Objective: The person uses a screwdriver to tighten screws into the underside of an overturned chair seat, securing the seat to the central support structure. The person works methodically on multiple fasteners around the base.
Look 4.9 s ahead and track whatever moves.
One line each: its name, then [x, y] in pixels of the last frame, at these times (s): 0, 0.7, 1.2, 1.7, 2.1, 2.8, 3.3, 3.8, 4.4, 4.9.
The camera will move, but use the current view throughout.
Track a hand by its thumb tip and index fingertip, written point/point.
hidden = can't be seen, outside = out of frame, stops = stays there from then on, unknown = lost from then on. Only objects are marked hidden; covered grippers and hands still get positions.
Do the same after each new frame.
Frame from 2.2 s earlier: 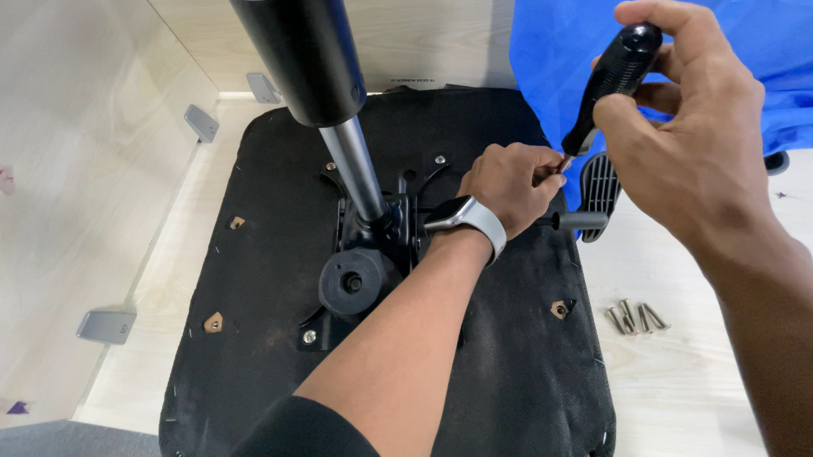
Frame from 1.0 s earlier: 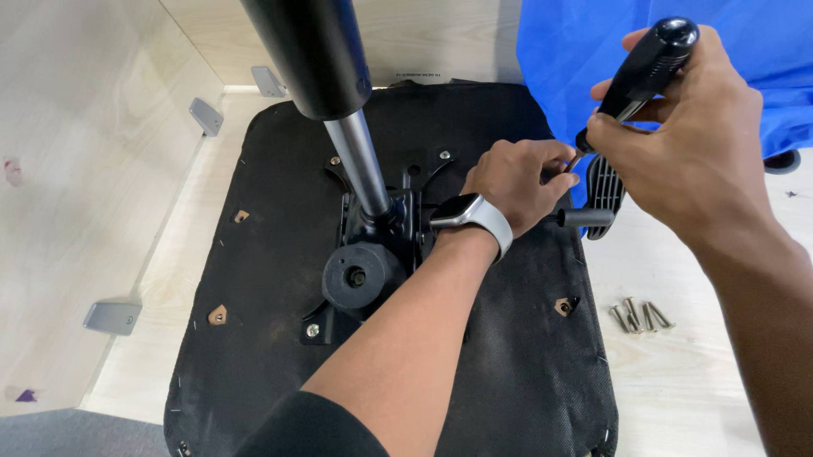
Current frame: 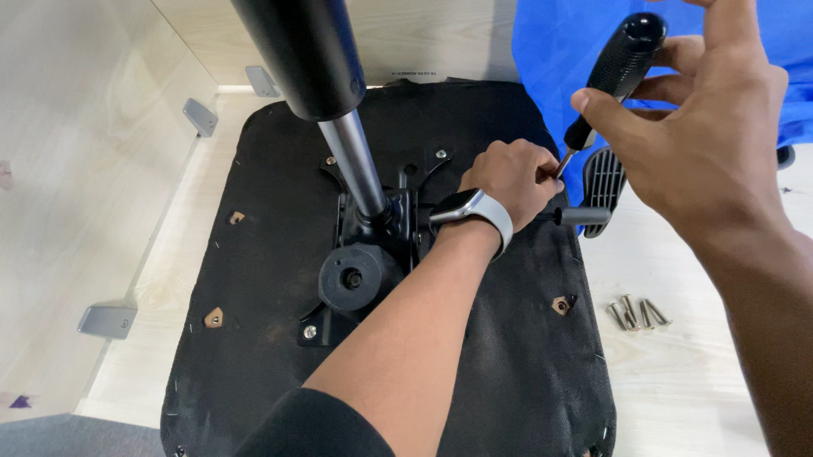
left hand: [561, 184]/[556, 179] [548, 196]/[552, 185] [544, 199]/[548, 191] [545, 198]/[550, 188] [549, 198]/[544, 193] [554, 195]/[540, 197] [558, 197]/[537, 200] [552, 194]/[552, 189] [548, 199]/[543, 196] [542, 196]/[547, 192]
right hand: [592, 97]/[662, 6] [607, 80]/[623, 19] [606, 80]/[623, 40] [610, 88]/[632, 31] [618, 78]/[643, 15] [615, 78]/[633, 39] [600, 84]/[629, 43] [635, 74]/[632, 20] [640, 80]/[652, 18] [608, 73]/[624, 35]

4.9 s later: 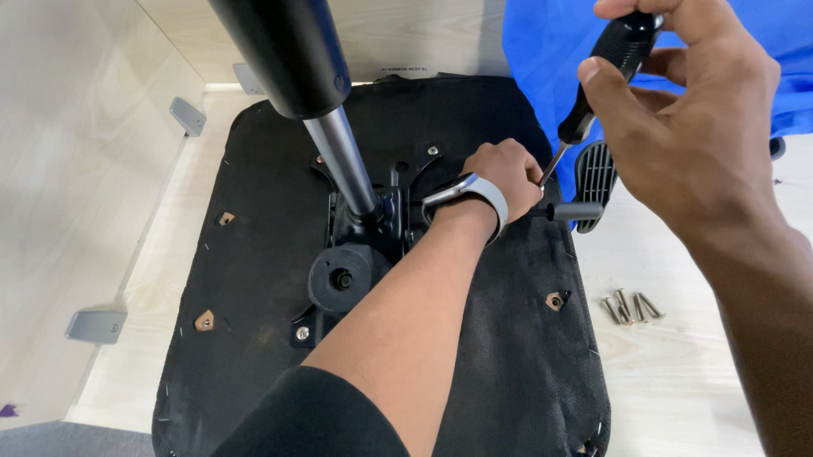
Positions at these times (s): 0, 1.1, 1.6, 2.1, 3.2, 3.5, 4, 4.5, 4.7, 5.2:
black-handled screwdriver: [602, 76] [598, 76] [596, 78] [618, 81] [604, 82] [593, 77] [607, 86] [608, 80] stops
right hand: [597, 65]/[613, 26] [592, 78]/[608, 29] [623, 62]/[604, 21] [631, 85]/[651, 9] [568, 71]/[604, 29] [589, 69]/[606, 8] [594, 67]/[607, 36] [628, 62]/[628, 14] [591, 65]/[614, 23] [616, 64]/[605, 24]

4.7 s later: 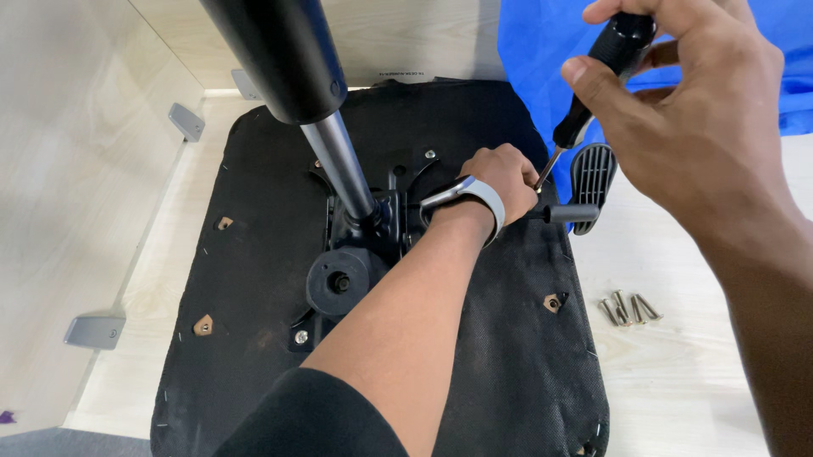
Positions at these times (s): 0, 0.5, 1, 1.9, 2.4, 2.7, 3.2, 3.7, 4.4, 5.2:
black-handled screwdriver: [596, 81] [595, 81] [609, 80] [589, 77] [581, 77] [591, 84] [584, 78] [581, 90] [591, 91] [602, 77]
right hand: [581, 67]/[603, 25] [606, 65]/[594, 26] [625, 74]/[629, 10] [596, 76]/[601, 11] [588, 58]/outside [578, 65]/[603, 29] [617, 55]/[591, 6] [551, 94]/[569, 23] [567, 72]/[592, 39] [603, 65]/[620, 1]

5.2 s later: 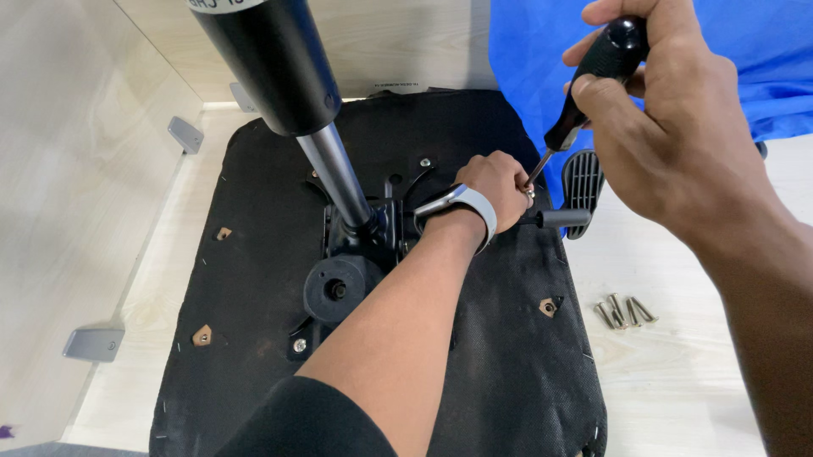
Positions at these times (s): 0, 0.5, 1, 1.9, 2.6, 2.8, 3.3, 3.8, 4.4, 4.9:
black-handled screwdriver: [586, 86] [582, 91] [568, 96] [565, 84] [579, 83] [580, 84] [580, 84] [577, 88] [572, 87] [570, 83]
right hand: [586, 74]/[599, 15] [589, 83]/[612, 15] [549, 84]/[560, 47] [550, 92]/[572, 19] [583, 85]/[589, 6] [580, 83]/[583, 6] [581, 92]/[585, 8] [582, 82]/[576, 16] [593, 72]/[578, 21] [591, 70]/[585, 12]

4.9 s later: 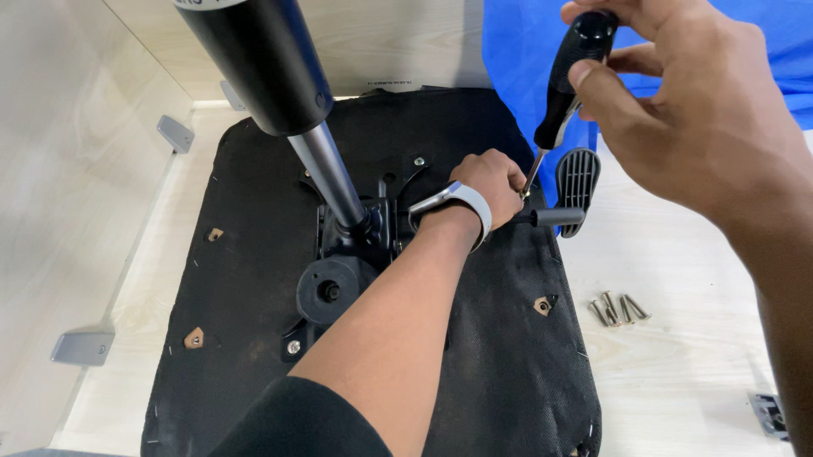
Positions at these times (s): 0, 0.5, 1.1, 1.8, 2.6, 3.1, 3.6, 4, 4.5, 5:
black-handled screwdriver: [567, 81] [572, 87] [564, 92] [553, 94] [572, 93] [574, 88] [572, 80] [569, 85] [563, 87] [560, 88]
left hand: [516, 202]/[524, 188] [519, 200]/[523, 191] [514, 199]/[524, 190] [523, 201]/[528, 192] [527, 202]/[529, 189] [528, 201]/[531, 193] [537, 197]/[537, 184] [541, 188]/[542, 177] [548, 185]/[536, 172] [541, 176]/[540, 170]
right hand: [588, 68]/[582, 9] [568, 84]/[610, 21] [541, 89]/[568, 36] [528, 96]/[553, 42] [543, 88]/[571, 53] [592, 69]/[577, 32] [580, 72]/[575, 11] [573, 78]/[555, 42] [578, 87]/[559, 33] [547, 90]/[542, 43]

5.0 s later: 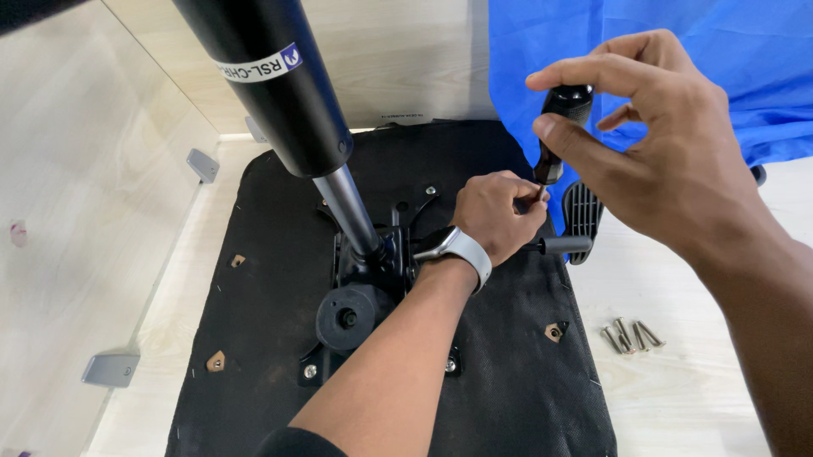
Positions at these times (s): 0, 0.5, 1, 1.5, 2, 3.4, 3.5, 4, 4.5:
black-handled screwdriver: [559, 129] [564, 121] [562, 121] [572, 117] [588, 127] [568, 117] [569, 111] [576, 115] [571, 120]
right hand: [547, 131]/[542, 89] [595, 110]/[570, 61] [544, 130]/[558, 76] [593, 114]/[603, 49] [555, 128]/[582, 64] [558, 106]/[567, 59] [576, 107]/[586, 49] [556, 117]/[591, 63] [552, 112]/[571, 69]

